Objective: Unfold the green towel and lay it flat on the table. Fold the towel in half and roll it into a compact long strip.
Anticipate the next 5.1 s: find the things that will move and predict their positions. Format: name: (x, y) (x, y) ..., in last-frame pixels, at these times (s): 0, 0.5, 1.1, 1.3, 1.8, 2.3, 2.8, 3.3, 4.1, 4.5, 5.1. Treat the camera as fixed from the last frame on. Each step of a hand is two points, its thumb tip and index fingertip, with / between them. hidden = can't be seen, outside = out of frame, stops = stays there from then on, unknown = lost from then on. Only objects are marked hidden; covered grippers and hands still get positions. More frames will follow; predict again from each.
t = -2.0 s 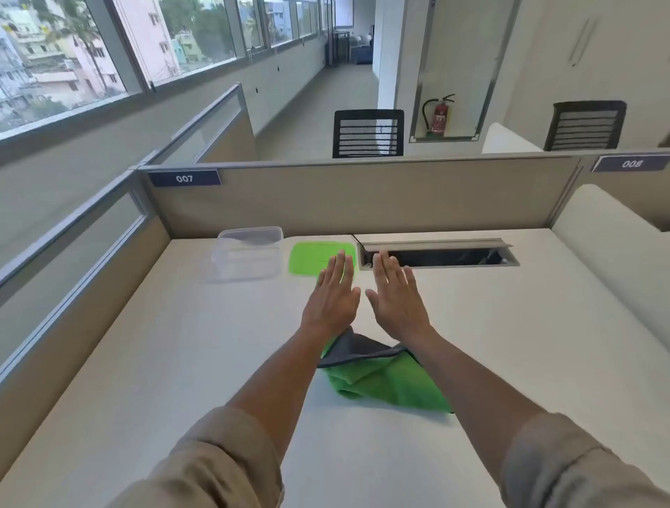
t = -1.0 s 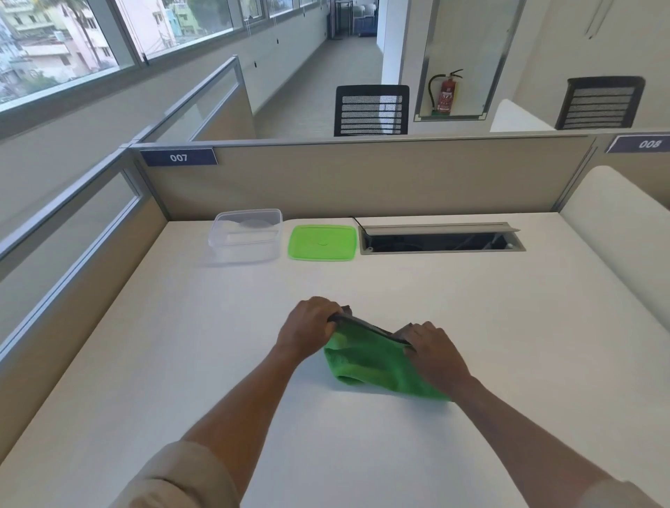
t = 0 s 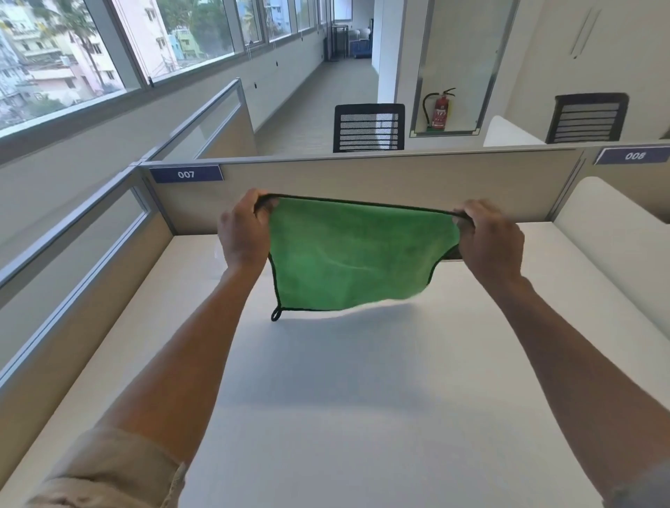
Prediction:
green towel with black trim: (358, 251) (362, 346) (361, 346) (358, 338) (357, 335) (359, 338) (358, 337) (353, 335) (365, 325) (380, 329) (393, 331)
left hand: (268, 199)/(269, 200) (275, 333)/(277, 331) (271, 325)/(278, 319) (274, 311)/(276, 308) (278, 306)/(281, 298) (296, 314)/(295, 301) (292, 315)/(291, 306) (288, 311)/(284, 306) (336, 274)/(312, 256) (376, 280)/(353, 262) (410, 299)/(392, 284)
right hand: (464, 217)/(459, 213) (462, 359)/(452, 355) (440, 325)/(443, 323) (430, 305)/(433, 306) (428, 304)/(433, 301) (312, 349)/(317, 336) (276, 391)/(286, 368) (285, 377)/(282, 363) (333, 329)/(338, 330) (388, 334)/(389, 335) (427, 355)/(428, 356)

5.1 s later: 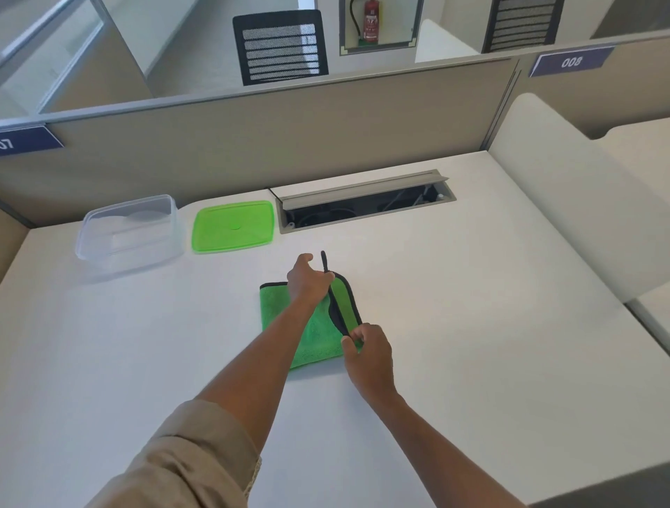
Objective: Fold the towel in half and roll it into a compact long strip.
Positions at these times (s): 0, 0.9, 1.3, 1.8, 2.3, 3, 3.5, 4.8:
green towel with black trim: (312, 319) (312, 320) (312, 320) (312, 320) (310, 320) (308, 322) (307, 317) (303, 298)
left hand: (330, 275)/(310, 258) (328, 317)/(323, 293) (319, 337)/(309, 305) (286, 381)/(295, 350) (277, 364)/(290, 348) (279, 381)/(284, 346) (275, 345)/(272, 336) (262, 291)/(254, 309)
right hand: (351, 342)/(352, 344) (341, 349)/(340, 321) (343, 351)/(352, 319) (354, 374)/(343, 347) (355, 363)/(341, 345) (354, 351)/(342, 342) (356, 352)/(345, 336) (332, 271)/(340, 274)

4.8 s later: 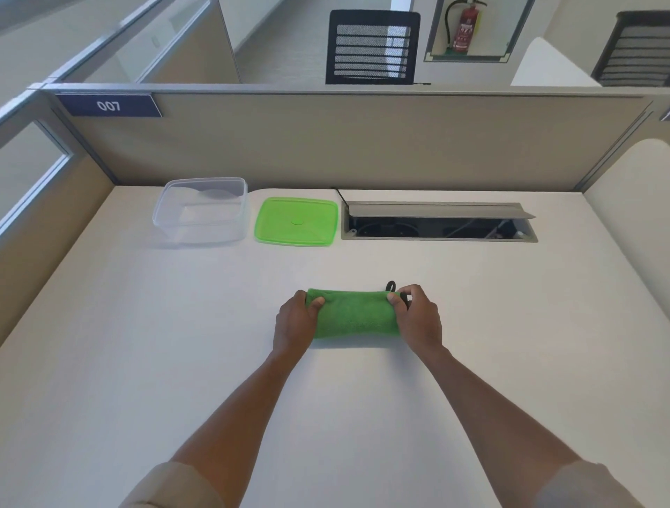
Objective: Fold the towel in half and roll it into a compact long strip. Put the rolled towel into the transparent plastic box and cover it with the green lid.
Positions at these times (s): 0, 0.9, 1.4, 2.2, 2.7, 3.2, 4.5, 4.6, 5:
green towel with black trim: (356, 314) (353, 314) (355, 315) (355, 315) (356, 318) (339, 329) (187, 187) (189, 187) (199, 202)
left hand: (317, 297)/(306, 314) (364, 335)/(365, 304) (362, 337)/(360, 301) (331, 318)/(317, 291) (328, 315)/(312, 328) (309, 330)/(302, 328) (153, 185)/(152, 197) (155, 185)/(154, 196) (168, 203)/(162, 208)
right hand: (393, 293)/(399, 297) (390, 291)/(401, 294) (360, 317)/(360, 298) (376, 318)/(392, 297) (383, 312)/(405, 312) (367, 326)/(377, 328) (217, 177)/(229, 179) (219, 179)/(232, 180) (225, 194)/(233, 188)

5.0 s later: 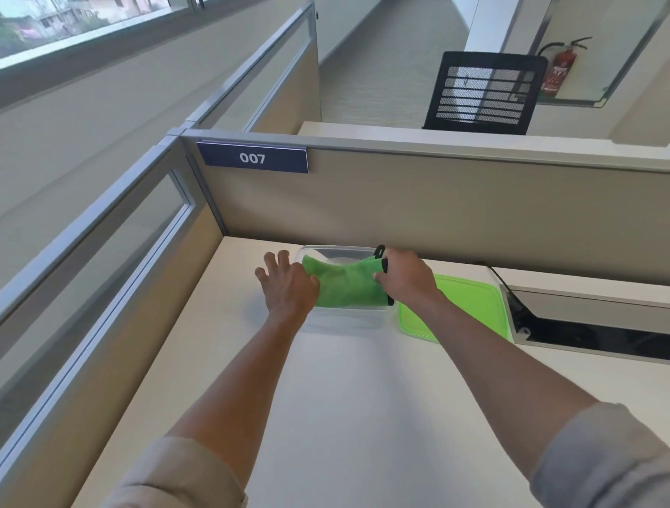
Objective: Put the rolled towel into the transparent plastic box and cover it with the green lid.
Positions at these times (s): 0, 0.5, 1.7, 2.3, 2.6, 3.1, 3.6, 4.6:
green plastic lid: (455, 309) (455, 309) (455, 309) (455, 309) (449, 315) (468, 314) (468, 284) (351, 275)
left hand: (307, 279)/(295, 281) (313, 290)/(301, 259) (398, 313)/(418, 291) (414, 342)/(424, 338) (406, 362)/(419, 357) (410, 330)/(426, 326) (414, 277)/(403, 257) (310, 273)/(296, 263)
right hand: (378, 275)/(387, 267) (379, 289)/(383, 270) (444, 298)/(443, 286) (502, 349)/(487, 337) (486, 360)/(493, 350) (532, 337)/(523, 324) (540, 281)/(544, 276) (389, 274)/(398, 255)

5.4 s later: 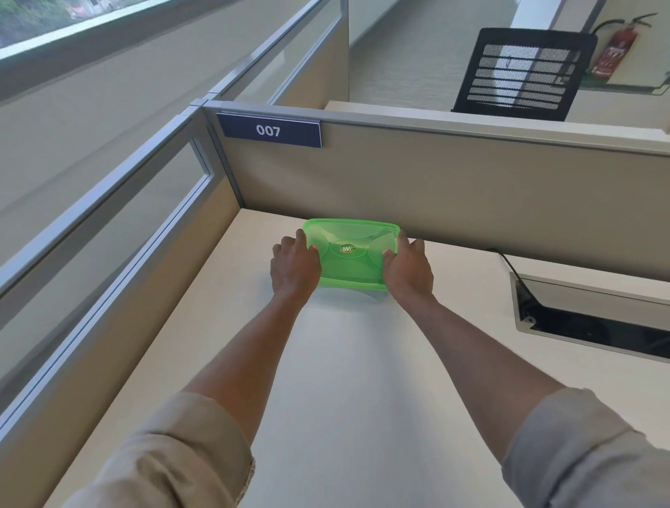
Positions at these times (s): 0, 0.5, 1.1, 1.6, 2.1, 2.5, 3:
left hand: (309, 246)/(297, 233) (309, 248)/(299, 226) (309, 250)/(298, 224) (309, 251)/(299, 224) (309, 254)/(300, 226) (330, 243)/(315, 213) (346, 253)/(337, 227)
right hand: (388, 251)/(402, 236) (388, 251)/(405, 235) (389, 251)/(405, 232) (390, 253)/(405, 233) (393, 258)/(408, 237) (372, 248)/(397, 225) (358, 254)/(372, 232)

